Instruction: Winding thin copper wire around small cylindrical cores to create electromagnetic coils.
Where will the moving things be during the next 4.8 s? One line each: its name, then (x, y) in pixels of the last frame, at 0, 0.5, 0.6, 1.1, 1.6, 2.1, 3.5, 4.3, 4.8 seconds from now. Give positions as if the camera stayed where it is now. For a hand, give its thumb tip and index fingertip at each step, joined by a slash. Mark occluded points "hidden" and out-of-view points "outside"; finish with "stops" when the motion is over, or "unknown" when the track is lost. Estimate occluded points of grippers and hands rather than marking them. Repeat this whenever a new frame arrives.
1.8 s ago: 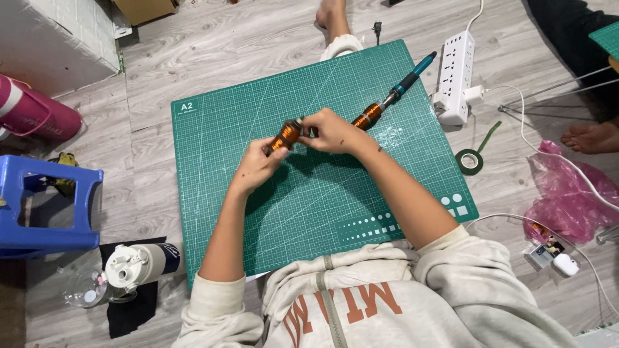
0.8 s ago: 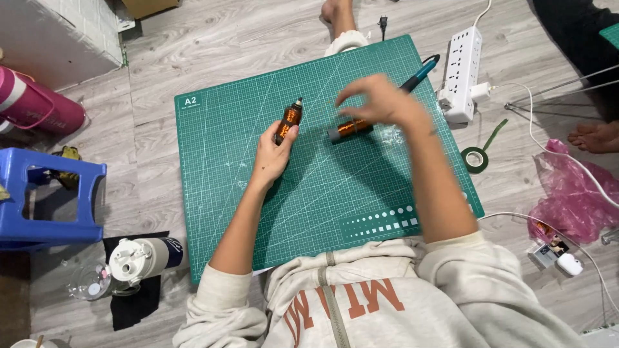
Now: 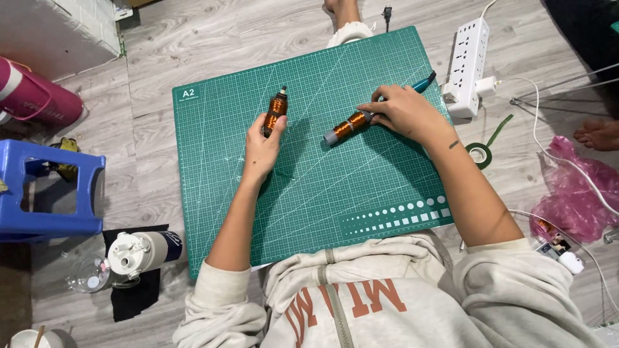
short copper coil on dark core: (276, 112) (254, 110) (237, 108) (99, 121) (124, 114) (220, 112) (292, 159) (297, 156) (294, 121)
teal-handled tool with copper coil: (377, 110) (380, 106) (387, 102) (406, 85) (400, 84) stops
left hand: (286, 118)/(286, 125) (262, 113)/(265, 123) (245, 110)/(249, 120) (107, 120)/(120, 124) (136, 117)/(141, 118) (228, 120)/(231, 125) (288, 167)/(288, 173) (297, 164)/(291, 174) (296, 132)/(294, 143)
right hand: (373, 121)/(363, 108) (378, 115)/(371, 103) (384, 112)/(376, 97) (404, 92)/(397, 76) (389, 97)/(375, 65) (245, 135)/(237, 124) (286, 132)/(285, 133) (298, 132)/(297, 132) (308, 137)/(305, 136)

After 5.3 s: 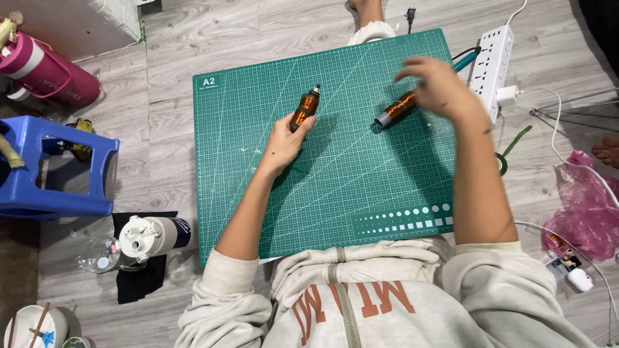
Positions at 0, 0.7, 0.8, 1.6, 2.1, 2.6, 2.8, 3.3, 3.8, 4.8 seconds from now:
short copper coil on dark core: (306, 107) (285, 100) (268, 96) (47, 108) (199, 95) (263, 117) (278, 131) (284, 136) (298, 154) (301, 144)
teal-handled tool with copper coil: (427, 90) (420, 96) (421, 95) (439, 86) (434, 85) stops
left hand: (315, 118)/(309, 130) (295, 108)/(291, 118) (279, 104)/(278, 112) (71, 112)/(80, 121) (219, 100)/(218, 110) (274, 127)/(268, 134) (287, 146)/(279, 148) (292, 149)/(284, 153) (291, 168)/(291, 169) (296, 158)/(287, 163)
right hand: (428, 89)/(398, 81) (416, 106)/(406, 92) (417, 106)/(409, 91) (437, 102)/(429, 80) (282, 126)/(264, 94) (286, 136)/(298, 138) (293, 131)/(301, 146) (292, 132)/(295, 133) (296, 121)/(296, 124) (299, 117)/(300, 123)

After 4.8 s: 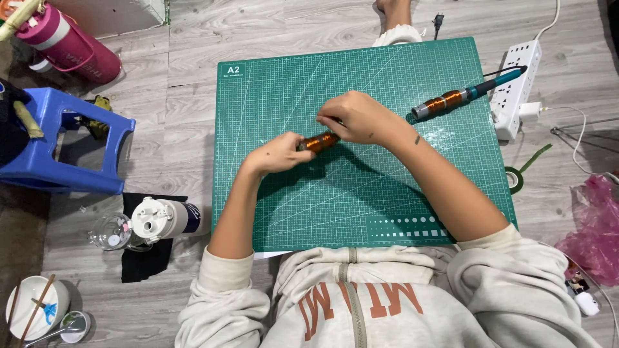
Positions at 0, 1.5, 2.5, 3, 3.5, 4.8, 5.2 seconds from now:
short copper coil on dark core: (320, 142) (340, 155) (341, 101) (336, 99) (262, 80) (253, 95) (298, 126)
teal-handled tool with copper coil: (468, 94) (468, 94) (437, 112) (431, 113) (445, 102) (450, 97) (450, 97)
left hand: (313, 156)/(304, 160) (336, 163)/(324, 169) (352, 109)/(347, 113) (347, 107)/(342, 114) (270, 80)/(273, 92) (264, 100)/(265, 106) (306, 138)/(296, 141)
right hand: (321, 115)/(322, 121) (348, 121)/(335, 120) (438, 114)/(427, 94) (418, 130)/(412, 107) (436, 113)/(431, 99) (284, 121)/(278, 96) (313, 124)/(311, 122)

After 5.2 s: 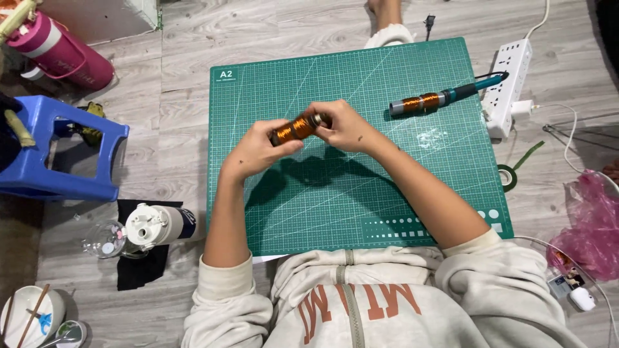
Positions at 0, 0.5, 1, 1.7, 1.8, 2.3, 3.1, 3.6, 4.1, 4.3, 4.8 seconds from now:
short copper coil on dark core: (295, 129) (322, 148) (304, 122) (306, 113) (306, 119) (335, 154) (337, 153) (327, 127) (315, 112) (312, 110) (270, 96)
left hand: (304, 141)/(294, 144) (315, 163)/(314, 159) (304, 142)/(303, 141) (315, 141)/(312, 129) (317, 143)/(310, 137) (331, 169)/(328, 166) (333, 169)/(331, 168) (333, 144)/(330, 144) (327, 122)/(317, 137) (322, 122)/(316, 131) (282, 103)/(281, 116)
right hand: (311, 126)/(309, 125) (313, 112)/(315, 110) (320, 133)/(320, 133) (329, 138)/(331, 139) (329, 136)/(325, 135) (331, 128)/(330, 128) (337, 133)/(334, 130) (339, 135)/(335, 135) (365, 117)/(359, 109) (451, 109)/(429, 88) (430, 114)/(427, 100)

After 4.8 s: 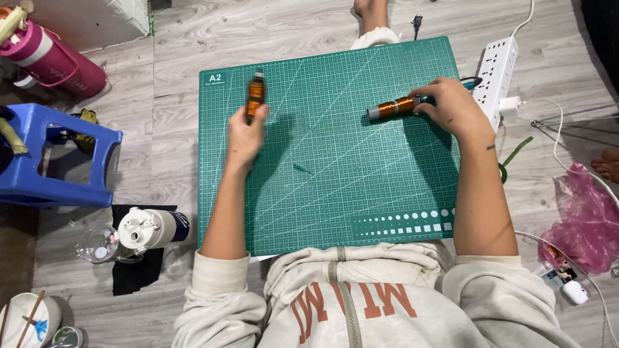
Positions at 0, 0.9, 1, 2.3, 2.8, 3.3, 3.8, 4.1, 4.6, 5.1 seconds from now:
short copper coil on dark core: (255, 97) (248, 94) (271, 103) (300, 122) (306, 134) (306, 143) (306, 145) (309, 156) (301, 143) (304, 149)
left hand: (268, 103)/(267, 116) (263, 102)/(266, 107) (282, 109)/(287, 112) (300, 132)/(302, 100) (305, 159)/(298, 106) (305, 158)/(303, 134) (306, 159)/(303, 136) (308, 169)/(310, 148) (302, 157)/(296, 133) (302, 164)/(302, 141)
right hand: (415, 110)/(412, 96) (324, 119)/(313, 90) (296, 125)/(292, 107) (309, 135)/(297, 117) (317, 142)/(310, 122) (315, 147)/(311, 130) (315, 151)/(314, 137) (325, 151)/(330, 146) (309, 140)/(305, 145) (325, 120)/(316, 124)

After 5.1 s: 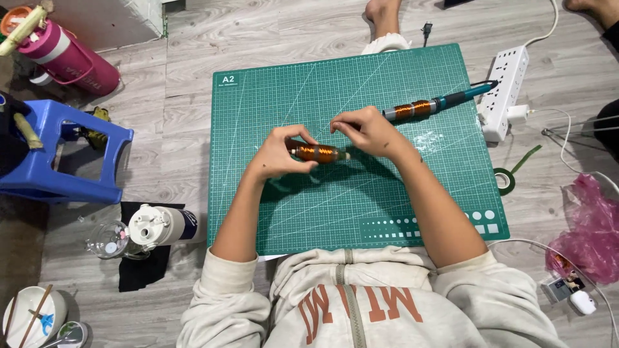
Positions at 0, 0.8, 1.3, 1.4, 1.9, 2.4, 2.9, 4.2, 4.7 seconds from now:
short copper coil on dark core: (316, 153) (323, 150) (319, 150) (322, 152) (318, 148) (304, 135) (304, 130) (291, 130) (296, 131)
left hand: (314, 167)/(314, 144) (323, 162)/(320, 140) (317, 163)/(317, 141) (320, 164)/(319, 142) (316, 160)/(313, 139) (306, 148)/(301, 128) (307, 144)/(301, 124) (294, 144)/(287, 124) (297, 145)/(289, 124)
right hand: (338, 124)/(329, 129) (336, 132)/(329, 137) (338, 123)/(331, 126) (338, 130)/(332, 132) (334, 128)/(329, 133) (331, 144)/(325, 151) (329, 152)/(322, 156) (318, 159)/(313, 167) (318, 156)/(309, 159)

